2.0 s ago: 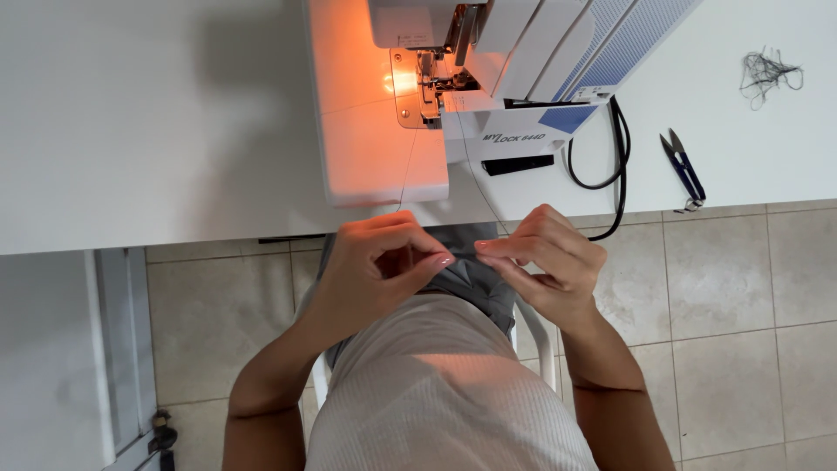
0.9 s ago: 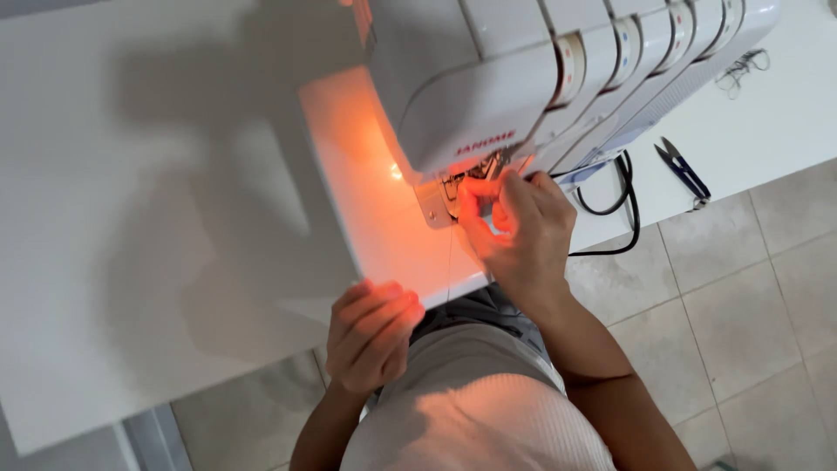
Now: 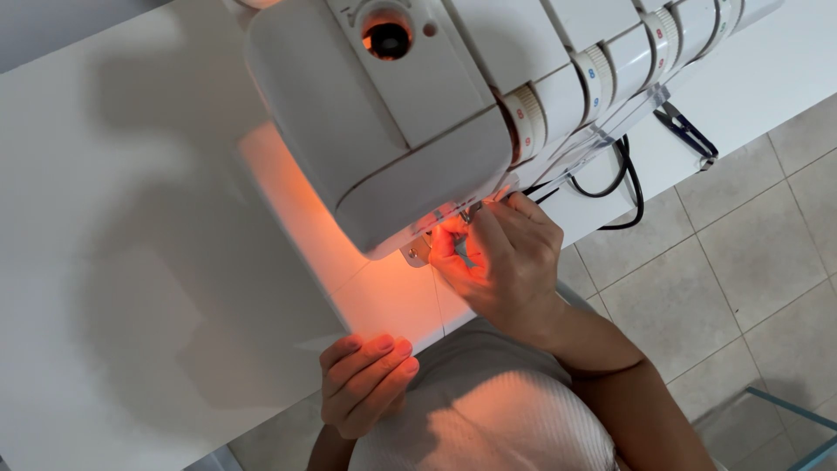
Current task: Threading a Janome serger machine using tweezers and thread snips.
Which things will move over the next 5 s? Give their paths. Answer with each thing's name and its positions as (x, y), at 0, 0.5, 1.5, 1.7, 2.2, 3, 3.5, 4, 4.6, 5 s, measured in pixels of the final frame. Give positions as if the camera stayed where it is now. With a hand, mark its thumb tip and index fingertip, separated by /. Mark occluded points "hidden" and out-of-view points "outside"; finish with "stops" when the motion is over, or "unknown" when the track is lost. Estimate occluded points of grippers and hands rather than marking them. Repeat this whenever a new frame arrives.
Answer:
left hand: (398, 359)/(410, 362) (397, 361)/(411, 363) (399, 362)/(412, 365) (399, 363)/(413, 364) (392, 334)/(402, 327) (417, 236)/(419, 217) (424, 235)/(423, 210) (424, 238)/(425, 218) (319, 138)/(317, 141) (376, 153)/(382, 177)
right hand: (443, 226)/(461, 232) (448, 226)/(470, 229) (447, 228)/(470, 228) (448, 226)/(473, 234) (446, 225)/(473, 230) (493, 246)/(504, 220) (547, 309)/(514, 275) (469, 209)/(481, 211) (491, 193)/(498, 194) (496, 195)/(506, 208)

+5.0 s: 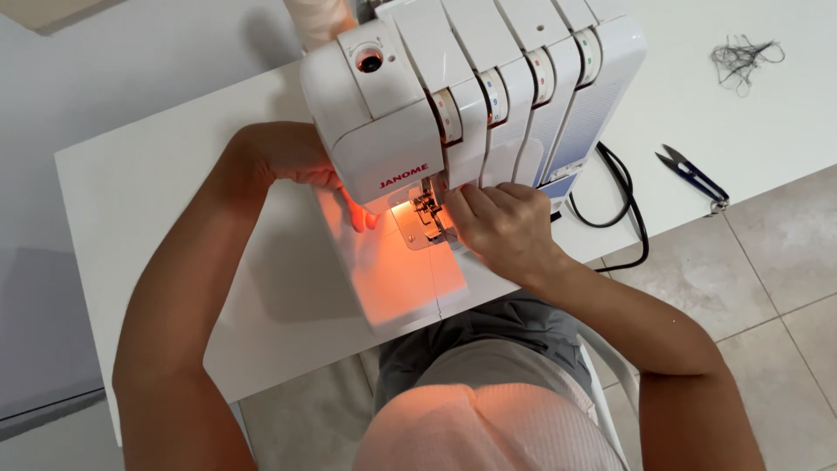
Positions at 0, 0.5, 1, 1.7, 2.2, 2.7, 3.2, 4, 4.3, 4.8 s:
dark needle thread: hidden hidden (435, 234) hidden hidden (431, 254) (296, 98) hidden hidden hidden
dark needle thread: (433, 284) (433, 284) (433, 284) (433, 284) (433, 284) (433, 284) (433, 284) (433, 284) (427, 269) (401, 290)
left hand: (373, 172)/(381, 192) (372, 168)/(387, 183) (364, 156)/(358, 137) (338, 105)/(326, 92) (341, 127)/(338, 101) (308, 142)/(295, 142) (281, 99)/(259, 121) (275, 75)/(256, 95) (272, 70)/(250, 94) unknown
right hand: (466, 205)/(470, 214) (450, 217)/(455, 201) (450, 247)/(449, 246) (449, 232)/(433, 207) (445, 229)/(442, 200) (452, 238)/(444, 235) (425, 290)/(413, 266) (461, 297)/(430, 279) (444, 310)/(432, 312) (405, 391)/(392, 389)

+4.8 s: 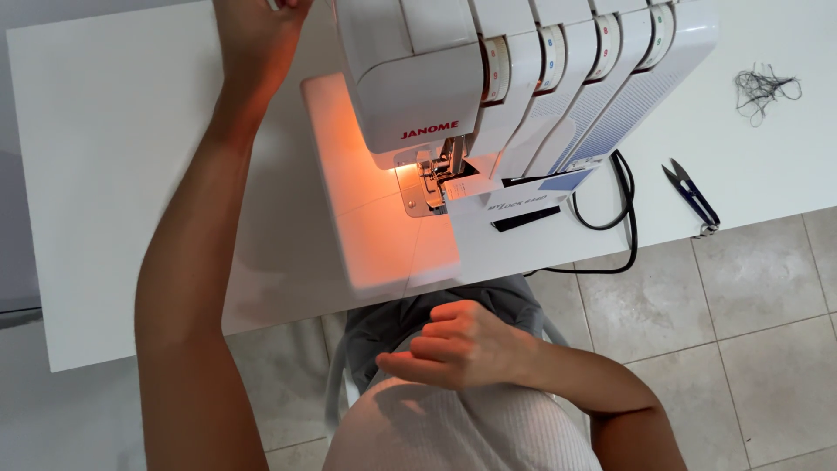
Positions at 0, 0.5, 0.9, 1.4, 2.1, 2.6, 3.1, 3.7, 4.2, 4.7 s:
right hand: (398, 359)/(387, 354) (422, 325)/(413, 328) (472, 188)/(479, 174) (476, 170)/(484, 176) (488, 186)/(476, 163) (494, 196)/(485, 179) (489, 192)/(475, 177) (494, 200)/(479, 185) (513, 253)/(499, 234) (446, 322)/(420, 311)

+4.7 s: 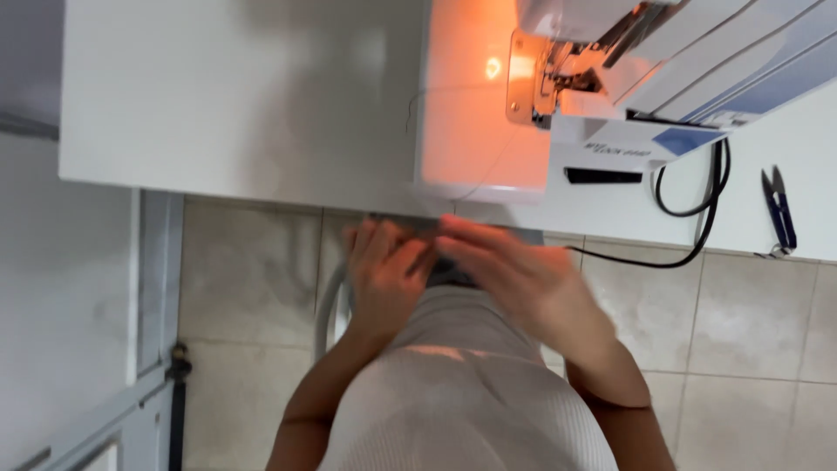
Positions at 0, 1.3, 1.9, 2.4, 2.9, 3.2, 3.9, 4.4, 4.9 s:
dark needle thread: (487, 170) (544, 196) (616, 186) (541, 92) hidden hidden hidden hidden hidden
left hand: (440, 239)/(435, 227) (523, 265)/(522, 258) (444, 225)/(439, 229) (442, 229)/(460, 232) stops
right hand: (494, 245)/(468, 225) (530, 269)/(544, 255) (699, 242)/(716, 247) (545, 100)/(561, 98) (539, 113)/(558, 108) (534, 123)/(558, 96) (535, 125)/(557, 108) (533, 121)/(558, 103) (543, 121)/(561, 107)

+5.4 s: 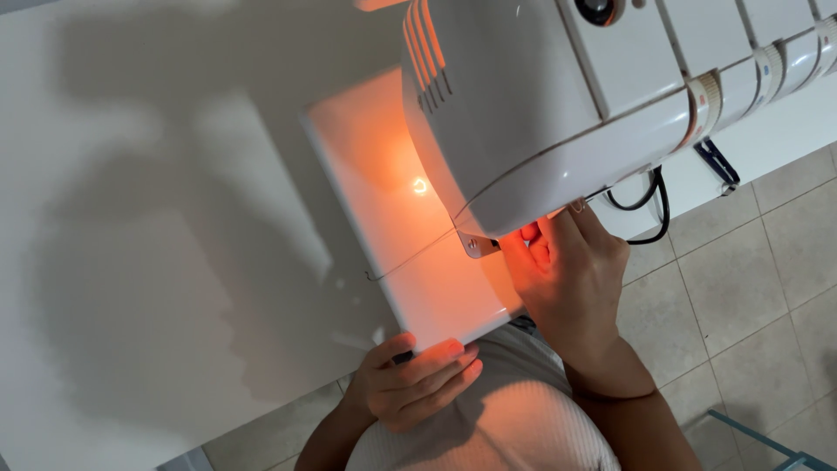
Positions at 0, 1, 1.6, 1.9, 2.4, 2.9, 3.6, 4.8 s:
left hand: (455, 362)/(473, 361) (492, 248)/(485, 227) (499, 255)/(501, 231) (509, 256)/(506, 237) (513, 256)/(510, 233) (511, 257)/(512, 220) (514, 266)/(506, 223) (512, 258)/(500, 227)
right hand: (516, 214)/(524, 201) (554, 271)/(530, 241) (540, 213)/(535, 193) (539, 218)/(535, 212) (543, 215)/(531, 210) (536, 211)/(539, 208) (540, 212)/(542, 208) (523, 208)/(539, 210)

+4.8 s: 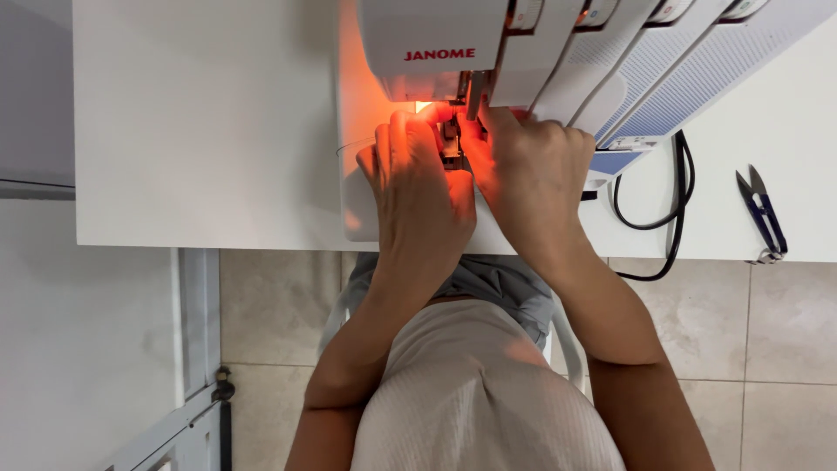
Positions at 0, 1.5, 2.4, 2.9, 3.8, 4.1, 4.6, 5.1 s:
dark blue thread snips: (762, 209) (762, 209) (763, 205) (769, 167) (780, 179) stops
left hand: (452, 172)/(440, 129) (451, 179)/(440, 103) (424, 179)/(406, 130) (446, 177)/(442, 163) (459, 180)/(448, 129) (446, 176)/(448, 124) (445, 188)/(441, 118) (444, 185)/(441, 124)
right hand: (473, 125)/(487, 130) (466, 102)/(490, 121) (765, 222)/(769, 208) (770, 164)/(768, 166) (497, 156)/(503, 133) (490, 147)/(484, 133) (454, 134)/(488, 149) (459, 125)/(491, 141)

